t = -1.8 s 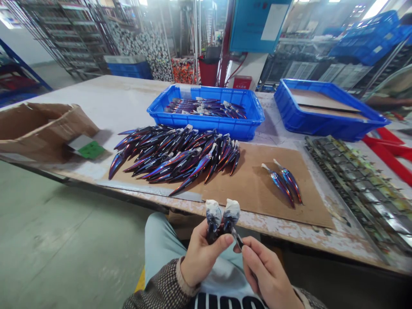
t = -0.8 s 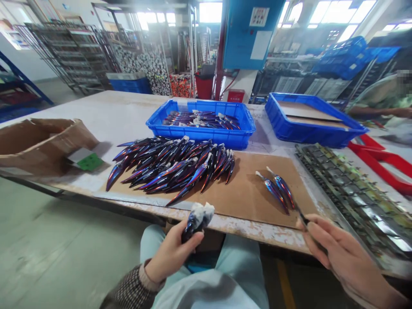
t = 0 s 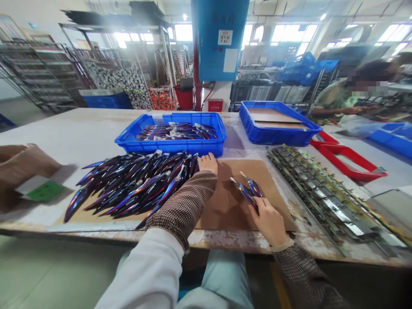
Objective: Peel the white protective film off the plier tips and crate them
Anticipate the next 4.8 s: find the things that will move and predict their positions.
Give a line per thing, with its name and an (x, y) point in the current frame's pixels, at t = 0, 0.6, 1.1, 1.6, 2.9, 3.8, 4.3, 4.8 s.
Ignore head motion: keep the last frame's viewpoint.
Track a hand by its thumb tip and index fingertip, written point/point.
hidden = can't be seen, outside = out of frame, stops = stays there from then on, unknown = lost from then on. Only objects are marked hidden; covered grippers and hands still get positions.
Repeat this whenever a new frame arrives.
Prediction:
small metal craft knife: hidden hidden (213, 264) (207, 269) (221, 291) (217, 269) (215, 260) (202, 274)
pair of iridescent lures with white-taped tips: (197, 197) (211, 175) stops
iridescent blue-purple lure with white-taped tip: (247, 194) (220, 215) (195, 241) (197, 249) (187, 292) (189, 247) (193, 250) (182, 259)
iridescent blue-purple lure with white-taped tip: (254, 186) (254, 186) (254, 186) (254, 186) (254, 186) (240, 197) (192, 254) (178, 260)
left hand: (220, 163)/(216, 156) (223, 207)/(223, 209) (195, 247)/(203, 247) (194, 261)/(202, 247) outside/(191, 290) (199, 231)/(197, 227) (197, 235)/(198, 230) (184, 258)/(189, 253)
right hand: (252, 205)/(251, 200) (227, 228)/(226, 218) (210, 268)/(210, 283) (205, 273)/(203, 294) (215, 305)/outside (244, 204)/(247, 202) (205, 260)/(206, 249) (198, 275)/(199, 292)

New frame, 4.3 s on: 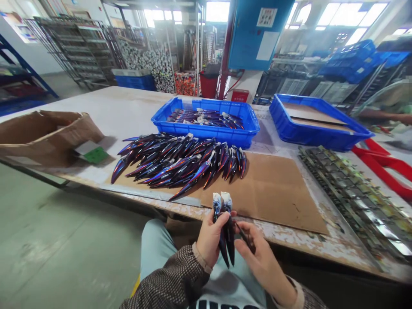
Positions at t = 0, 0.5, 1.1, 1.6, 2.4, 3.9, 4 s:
small metal craft knife: (245, 238) (235, 246) (233, 250) (236, 257) (311, 232) hidden hidden
iridescent blue-purple lure with white-taped tip: (219, 227) (210, 231) (211, 233) (213, 245) (192, 252) (247, 168) (247, 168)
iridescent blue-purple lure with white-taped tip: (229, 227) (220, 228) (221, 229) (225, 240) (207, 246) (252, 166) (252, 166)
left hand: (232, 212)/(229, 209) (223, 228)/(223, 226) (222, 237)/(221, 238) (222, 254)/(221, 257) (203, 262)/(201, 266) (198, 210)/(202, 204) (196, 210)/(200, 206)
right hand: (237, 236)/(235, 227) (234, 245)/(230, 260) (232, 250)/(229, 271) (236, 258)/(231, 279) (287, 221)/(281, 235) (253, 169)/(255, 166) (255, 176)/(255, 175)

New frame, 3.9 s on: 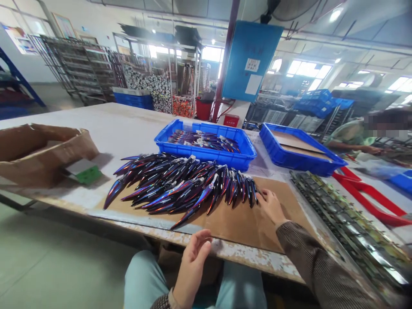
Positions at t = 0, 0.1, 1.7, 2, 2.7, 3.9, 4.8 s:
small bunch of iridescent taped lures: hidden hidden (226, 144) (226, 145) (230, 134) (281, 214) hidden
right hand: (255, 193)/(257, 190) (260, 201)/(259, 199) (226, 148)/(227, 145) (227, 146)/(229, 143) (230, 137)/(234, 133) (282, 198)/(295, 191) (225, 142)/(227, 140)

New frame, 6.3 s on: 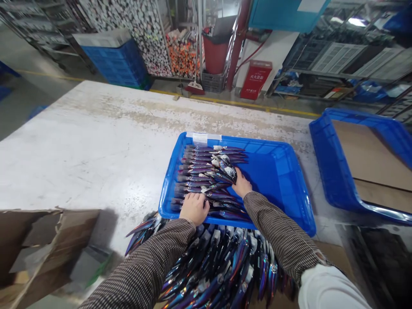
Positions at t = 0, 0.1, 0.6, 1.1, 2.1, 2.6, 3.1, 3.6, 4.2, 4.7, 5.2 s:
handful of iridescent taped lures: (226, 170) (228, 171) (322, 227) outside hidden hidden hidden hidden hidden hidden outside
handful of iridescent taped lures: hidden hidden (226, 172) (226, 172) (226, 172) (222, 172) (223, 174) (231, 179) (231, 180) (239, 179) (342, 212)
right hand: (231, 182)/(234, 175) (233, 183)/(235, 176) (317, 248)/(331, 225) outside (307, 245)/(317, 225) (219, 182)/(219, 171) (225, 182)/(226, 174) (239, 185)/(240, 179) (236, 190)/(237, 182) (243, 191)/(245, 184) (325, 222)/(328, 214)

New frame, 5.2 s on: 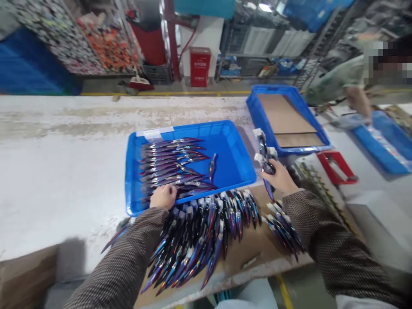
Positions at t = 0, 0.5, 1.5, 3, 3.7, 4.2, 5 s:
handful of iridescent taped lures: (265, 161) (305, 212) hidden hidden hidden hidden (299, 208)
handful of iridescent taped lures: (192, 183) (192, 183) (192, 183) (190, 174) (194, 177) (199, 167) (305, 214)
right hand: (259, 172)/(260, 166) (299, 221)/(301, 216) (270, 191)/(271, 182) (191, 182)/(185, 172) (200, 183)/(197, 175) (206, 174)/(202, 163) (299, 217)/(305, 205)

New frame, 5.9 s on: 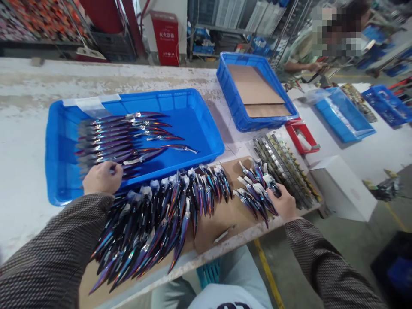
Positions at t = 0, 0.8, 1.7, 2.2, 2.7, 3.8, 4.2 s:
small metal craft knife: (224, 234) (224, 234) (237, 282) (235, 292) (236, 293) (243, 290) (251, 287)
dark iridescent lure with white-taped tip: (274, 187) (181, 274) (223, 294) (227, 300) (228, 296) (232, 300) outside
left hand: (118, 166)/(117, 167) (184, 272)/(184, 255) (226, 298)/(228, 288) (231, 305)/(228, 286) (234, 307)/(228, 286) outside/(233, 296) outside/(239, 302)
right hand: (267, 190)/(270, 185) (225, 244)/(219, 240) (241, 290)/(236, 290) (238, 302)/(237, 301) (240, 302)/(239, 303) (245, 297)/(250, 301) (254, 295)/(258, 294)

